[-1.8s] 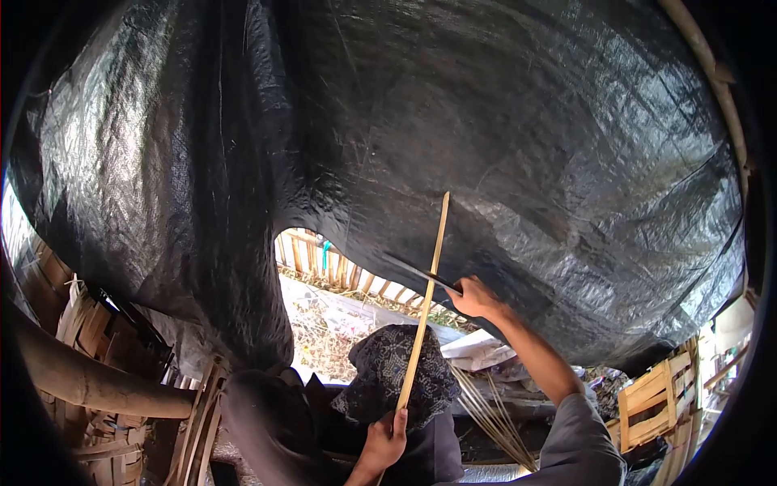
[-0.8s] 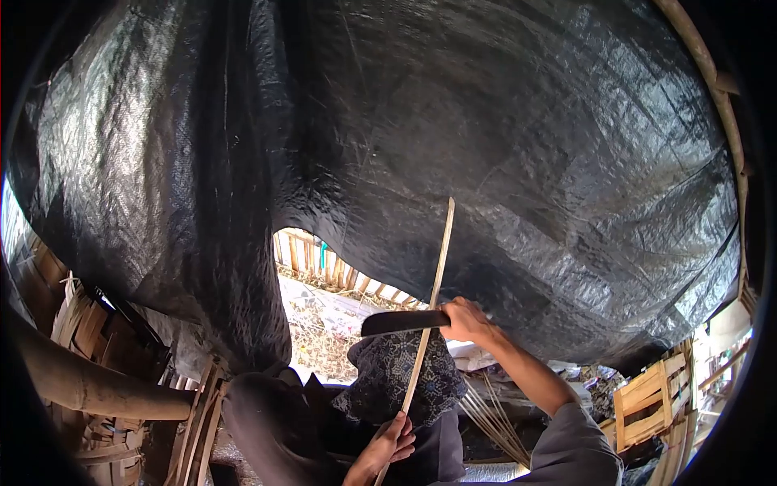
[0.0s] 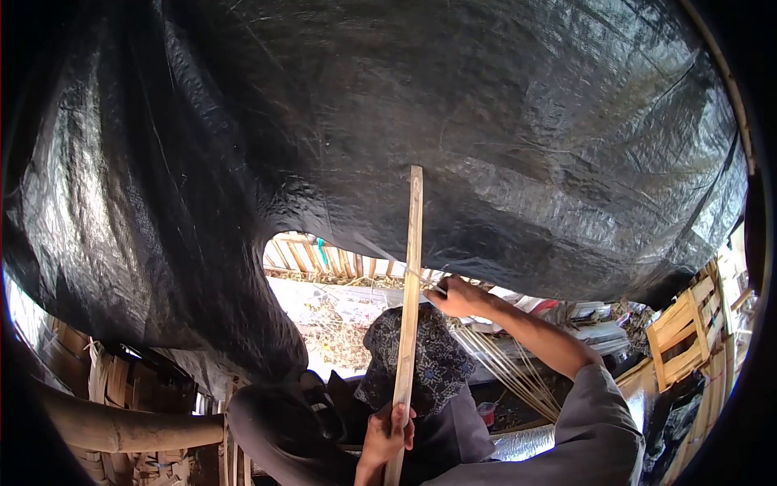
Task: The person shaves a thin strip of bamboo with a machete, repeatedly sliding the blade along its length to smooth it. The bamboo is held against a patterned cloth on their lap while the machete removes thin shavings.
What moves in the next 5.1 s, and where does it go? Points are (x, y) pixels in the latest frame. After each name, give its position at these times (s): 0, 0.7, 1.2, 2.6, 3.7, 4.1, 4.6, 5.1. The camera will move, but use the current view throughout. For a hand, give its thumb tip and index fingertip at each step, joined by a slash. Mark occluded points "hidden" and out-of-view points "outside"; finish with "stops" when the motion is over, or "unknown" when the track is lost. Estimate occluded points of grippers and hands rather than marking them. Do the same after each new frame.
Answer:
long bamboo strip: (409, 322) (393, 337) (413, 322) (404, 337) (414, 333) (417, 341) (414, 344) (418, 336)
dark steel machete: (420, 286) (412, 315) (418, 342) (402, 278) (422, 227) (421, 249) (414, 280) (427, 226)
left hand: (400, 405)/(412, 415) (389, 397)/(401, 405) (402, 394)/(414, 420) (408, 399)/(410, 414) (415, 407)/(413, 417) (420, 413)/(416, 424) stops
right hand: (431, 296)/(438, 298) (449, 310)/(451, 302) (447, 331)/(453, 321) (432, 285)/(431, 275) (449, 243)/(461, 242) (452, 273)/(458, 265) (444, 288)/(451, 281) (455, 242)/(466, 240)

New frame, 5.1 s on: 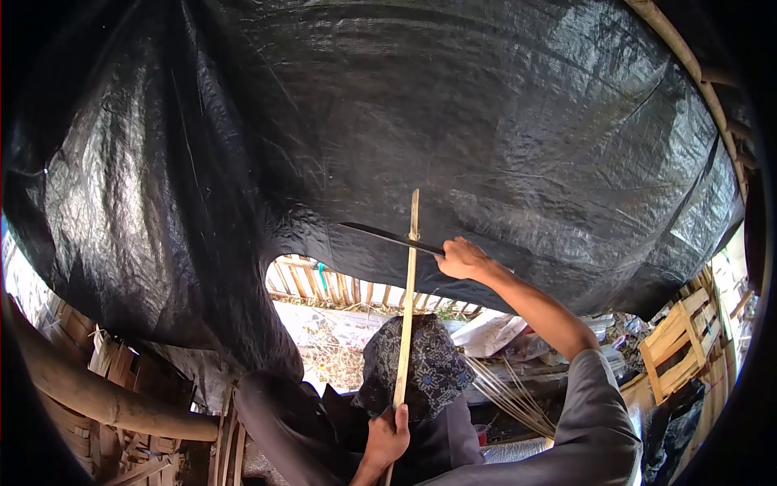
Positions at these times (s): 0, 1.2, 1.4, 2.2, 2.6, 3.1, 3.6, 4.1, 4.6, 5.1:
long bamboo strip: (406, 335) (400, 331) (399, 333) (393, 356) (393, 362) (406, 374) (402, 359) (394, 344) (394, 338) (390, 350)
dark steel machete: (415, 244) (398, 298) (419, 234) (488, 350) (482, 383) (436, 396) (431, 364) (374, 354) (366, 351) (366, 359)
left hand: (403, 405)/(401, 418) (396, 407)/(397, 423) (397, 405)/(396, 424) (396, 405)/(397, 415) (398, 409)/(394, 417) (404, 431)/(405, 429) (393, 394)/(405, 416) (389, 373)/(397, 394) (385, 367)/(396, 395) (384, 381)/(392, 404)
right hand: (439, 257)/(449, 257) (432, 295)/(433, 289) (439, 257)/(446, 264) (481, 358)/(494, 371) (466, 406)/(459, 428) (430, 452)/(426, 435) (436, 395)/(448, 384) (409, 373)/(426, 357) stops

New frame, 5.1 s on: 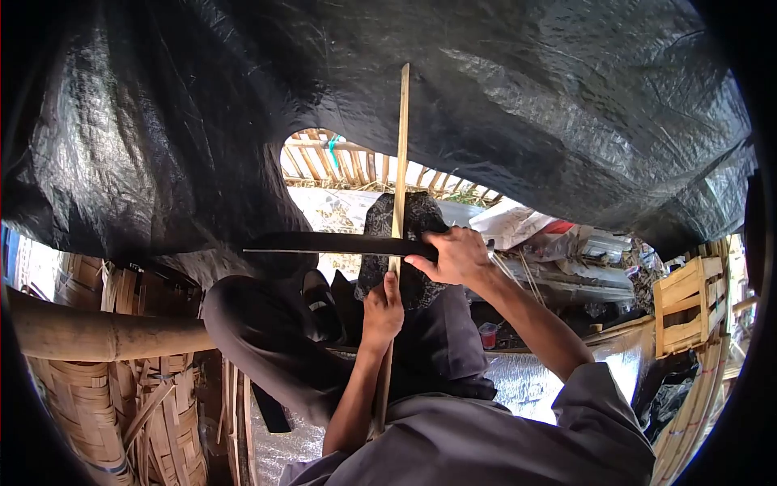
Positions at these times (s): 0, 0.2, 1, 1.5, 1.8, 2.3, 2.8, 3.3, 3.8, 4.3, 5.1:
dark steel machete: (368, 244) (367, 248) (379, 261) (386, 274) (435, 181) (392, 259) (386, 188) (391, 170) (406, 146) (389, 202) (389, 243)
left hand: (387, 271)/(396, 299) (381, 275)/(397, 305) (378, 275)/(395, 298) (381, 284)/(395, 311) (387, 287)/(399, 315) (389, 286)/(402, 315) (388, 283)/(400, 312) (387, 284)/(398, 313) (389, 293)/(397, 322) (386, 291)/(397, 319) (394, 280)/(399, 309)
right hand: (411, 261)/(432, 247) (407, 263)/(427, 245) (417, 276)/(436, 251) (422, 291)/(442, 262) (449, 209)/(473, 214) (422, 273)/(447, 246) (423, 216)/(450, 218) (429, 194)/(449, 203) (433, 172)/(459, 182) (427, 232)/(448, 229) (427, 258)/(449, 241)

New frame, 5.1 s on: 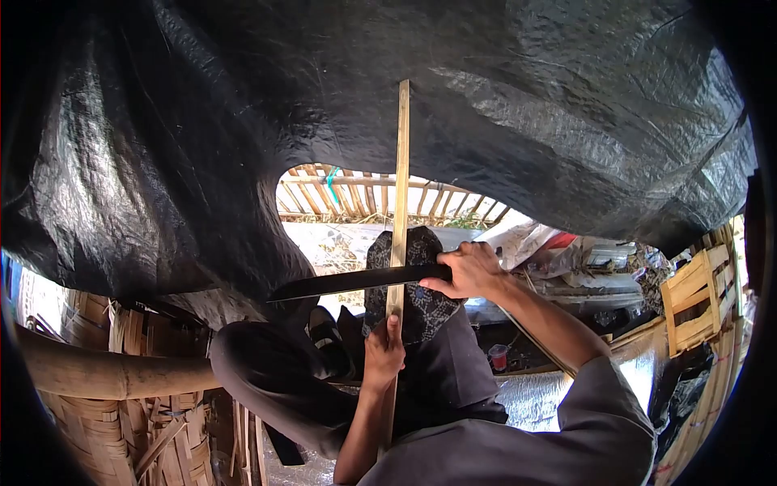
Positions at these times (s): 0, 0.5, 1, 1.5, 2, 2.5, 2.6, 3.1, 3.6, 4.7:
long bamboo strip: (398, 259) (399, 264) (399, 257) (397, 263) (400, 257) (401, 265) (403, 255) (399, 273) (396, 283) (394, 264)
dark steel machete: (386, 277) (392, 293) (391, 268) (390, 293) (385, 272) (380, 245) (386, 272) (379, 252) (406, 184) (384, 279)
left hand: (393, 313)/(401, 340) (388, 317)/(400, 345) (386, 320)/(399, 347) (384, 321)/(399, 347) (385, 328)/(401, 351) (389, 330)/(403, 355) (393, 331)/(403, 355) (388, 325)/(398, 349) (392, 345)/(400, 370) (394, 336)/(406, 322)
right hand: (424, 289)/(446, 269) (432, 306)/(457, 283) (430, 280)/(456, 267) (429, 304)/(450, 275) (420, 285)/(447, 266) (417, 265)/(449, 262) (423, 279)/(451, 261) (422, 254)/(441, 234) (426, 197)/(453, 205) (424, 291)/(447, 268)

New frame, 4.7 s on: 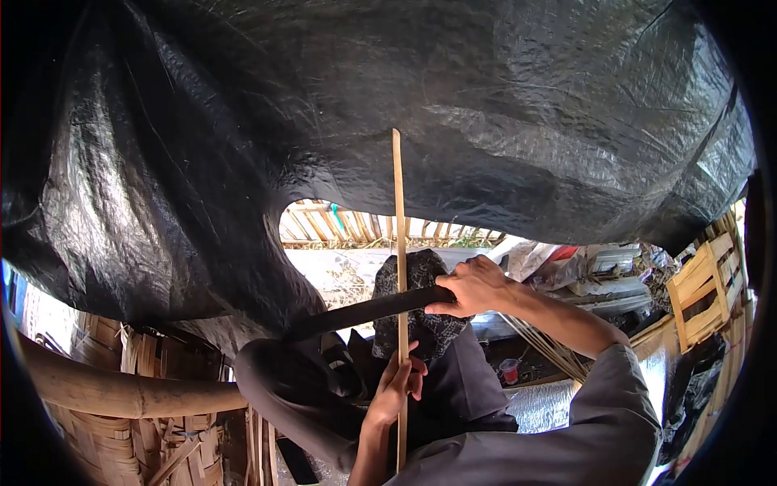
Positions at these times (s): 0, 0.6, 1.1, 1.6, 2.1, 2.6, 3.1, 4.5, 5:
long bamboo strip: (402, 289) (403, 292) (411, 297) (414, 301) (415, 299) (413, 298) (414, 298) (410, 297) (406, 294)
dark steel machete: (393, 304) (390, 311) (402, 239) (389, 285) (391, 263) (399, 227) (401, 218) (399, 226) (396, 236)
left hand: (405, 357)/(415, 343) (408, 326)/(414, 329) (419, 336)/(405, 313) (423, 336)/(405, 311) (424, 337)/(406, 311) (421, 340)/(405, 315) (420, 341)/(404, 316) (417, 352)/(414, 336) (412, 359)/(413, 367)
right hand: (431, 313)/(452, 291) (426, 321)/(446, 291) (427, 256)/(454, 257) (425, 298)/(448, 277) (425, 281)/(451, 273) (431, 249)/(459, 250) (428, 237)/(457, 244) (428, 233)/(452, 229) (433, 251)/(454, 243)

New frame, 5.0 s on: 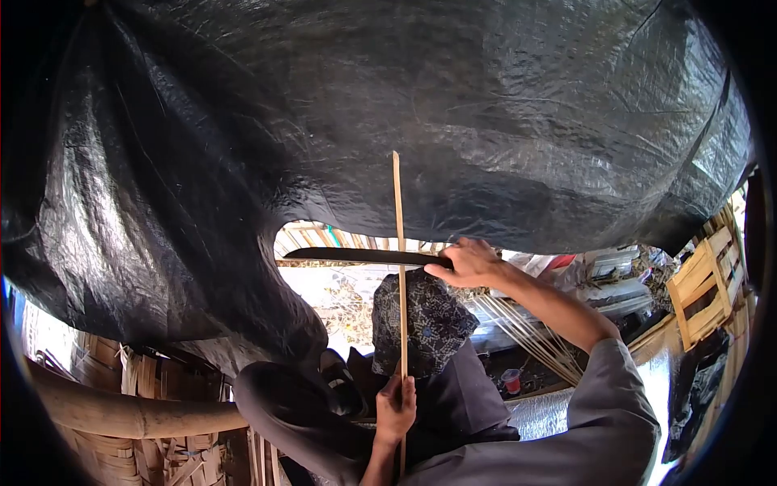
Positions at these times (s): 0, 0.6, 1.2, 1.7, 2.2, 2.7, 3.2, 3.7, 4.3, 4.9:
long bamboo strip: (403, 315) (405, 321) (434, 330) (427, 343) (428, 355) (421, 357) (415, 326) (405, 329) (405, 319) (403, 320)
dark steel machete: (391, 256) (401, 216) (472, 286) (514, 316) (438, 327) (463, 353) (501, 354) (472, 329) (436, 311) (432, 314)
left hand: (411, 379)/(412, 386) (415, 397)/(406, 380) (421, 403)/(433, 401) (424, 391)/(421, 396) (430, 403)/(440, 416) (417, 395)/(430, 401) (405, 368)/(423, 380) (378, 384)/(381, 399) (396, 388)/(403, 404) (363, 375)/(379, 382)
right hand: (429, 271)/(450, 261) (431, 230)/(460, 238) (478, 290)/(491, 313) (517, 335)/(515, 357) (467, 358)/(490, 345) (478, 384)/(482, 389) (506, 373)/(498, 397) (470, 371)/(476, 387) (442, 361)/(457, 350) (447, 358)/(463, 354)

